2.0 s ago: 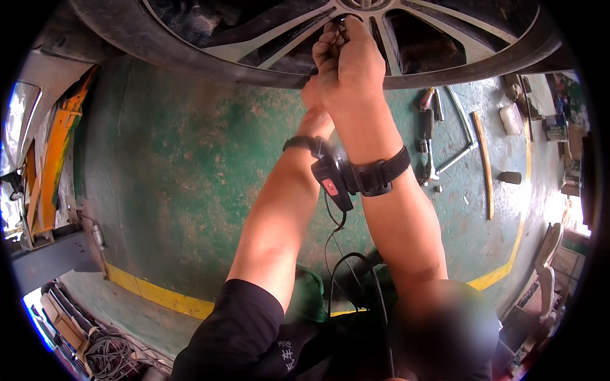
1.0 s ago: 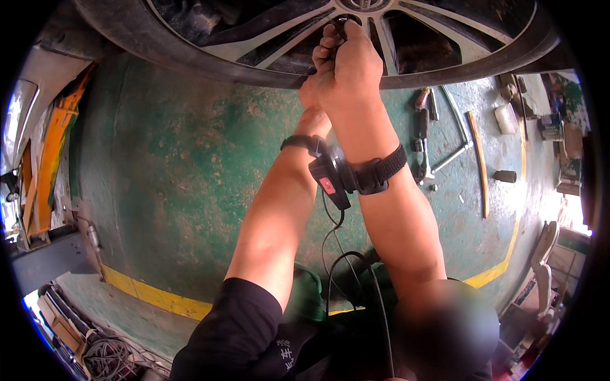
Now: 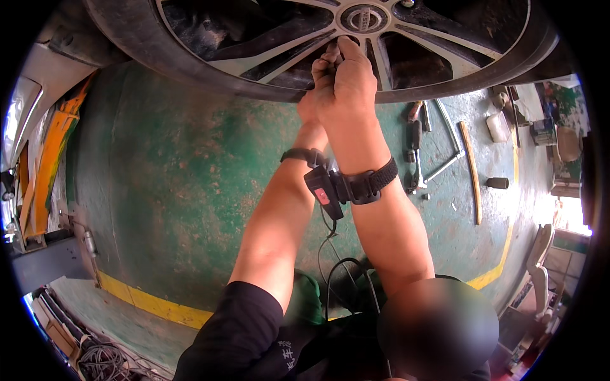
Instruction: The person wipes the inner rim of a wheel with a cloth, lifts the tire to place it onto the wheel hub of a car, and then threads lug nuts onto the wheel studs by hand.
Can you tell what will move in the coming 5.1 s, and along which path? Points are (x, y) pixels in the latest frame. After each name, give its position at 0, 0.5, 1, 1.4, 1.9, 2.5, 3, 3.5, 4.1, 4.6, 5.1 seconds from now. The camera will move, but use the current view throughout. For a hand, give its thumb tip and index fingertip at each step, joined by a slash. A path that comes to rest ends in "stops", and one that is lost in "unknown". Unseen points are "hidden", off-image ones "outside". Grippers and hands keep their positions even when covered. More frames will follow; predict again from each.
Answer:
alloy car wheel with tire: (360, 20) (362, 19) (357, 22) (331, 53) (331, 51) (331, 21) (334, 24) (336, 23) (342, 18) (361, 8) (352, 2)
chrome lug nut: (337, 44) (339, 44) (345, 44) (358, 41) (372, 38) (389, 35) (406, 47) (486, 107) (504, 129) (448, 64) outside
left hand: (349, 86)/(333, 96) (352, 86)/(333, 96) (353, 88)/(333, 99) (359, 94)/(332, 108) (363, 95)/(336, 107) (356, 97)/(336, 107) (371, 96)/(343, 110) (413, 88)/(396, 105) (491, 40)/(494, 83) (392, 7)/(385, 27) (219, 106)/(240, 110)
right hand: (347, 42)/(340, 47) (349, 41)/(341, 45) (359, 51)/(346, 58) (396, 40)/(403, 48) (393, 32)/(401, 37) (386, 35)/(391, 40) (414, 50)/(405, 53) (493, 113)/(480, 106) (509, 135)/(498, 128) (451, 64)/(444, 67) outside

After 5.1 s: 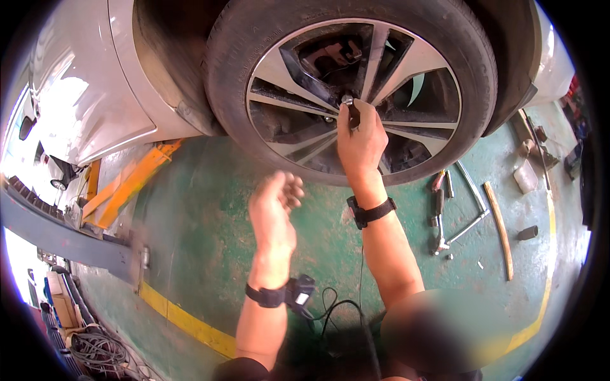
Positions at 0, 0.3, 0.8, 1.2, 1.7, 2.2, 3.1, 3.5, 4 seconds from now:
left hand: (281, 173)/(292, 176) (315, 183)/(323, 186) (327, 179)/(335, 181) (325, 178)/(332, 180) (328, 178)/(335, 179) (330, 177)/(336, 180) stops

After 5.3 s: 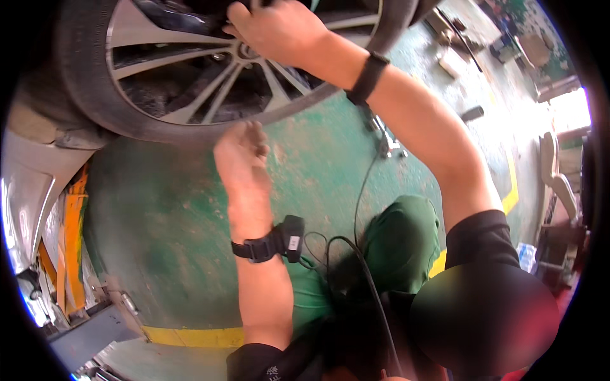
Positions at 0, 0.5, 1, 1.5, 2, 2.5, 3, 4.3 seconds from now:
alloy car wheel with tire: (248, 50) (248, 50) (248, 50) (248, 50) (255, 48) (252, 49) (253, 46) (266, 37)
chrome lug nut: hidden hidden (384, 158) (376, 74) hidden hidden hidden (276, 10)
left hand: (241, 122)/(249, 121) (243, 123)/(249, 124) (274, 125)/(279, 127) (202, 99)/(192, 103) (120, 30)/(46, 44) (134, 118)/(110, 134) (243, 49)/(208, 75) (256, 39)/(219, 69)
right hand: (241, 28)/(247, 17) (405, 147)/(412, 137) (384, 160)/(388, 157) (376, 72)/(375, 80) (373, 47)/(367, 56) outside outside (270, 16)/(282, 7)

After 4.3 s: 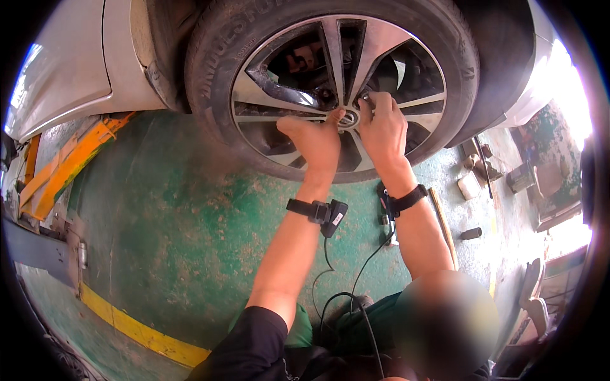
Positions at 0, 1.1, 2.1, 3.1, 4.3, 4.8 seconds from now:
right hand: (361, 100)/(372, 98) (359, 101)/(372, 106) (359, 101)/(372, 104) (359, 101)/(373, 104) (332, 108)/(324, 94) (335, 108)/(327, 95)

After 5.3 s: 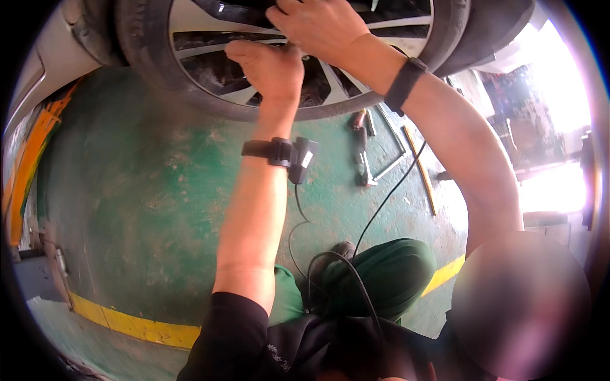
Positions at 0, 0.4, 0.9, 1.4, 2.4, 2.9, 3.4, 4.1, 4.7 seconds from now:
alloy car wheel with tire: (297, 40) (296, 45) (284, 44) (296, 43) (305, 36) (305, 34) (305, 34) (302, 34) (312, 41)
left hand: (296, 39)/(254, 42) (288, 43)/(254, 45) (278, 44)/(246, 45) (289, 39)/(259, 46) (294, 45)/(260, 44) (293, 41)/(263, 43) (294, 39)/(262, 43) (293, 38)/(262, 44) (309, 39)/(255, 44)
right hand: (289, 23)/(287, 14) (287, 30)/(287, 18) (278, 25)/(277, 11) (289, 29)/(288, 14) (299, 27)/(296, 19) (303, 31)/(294, 16) (303, 31)/(290, 16) (304, 29)/(299, 18) (353, 58)/(354, 65)

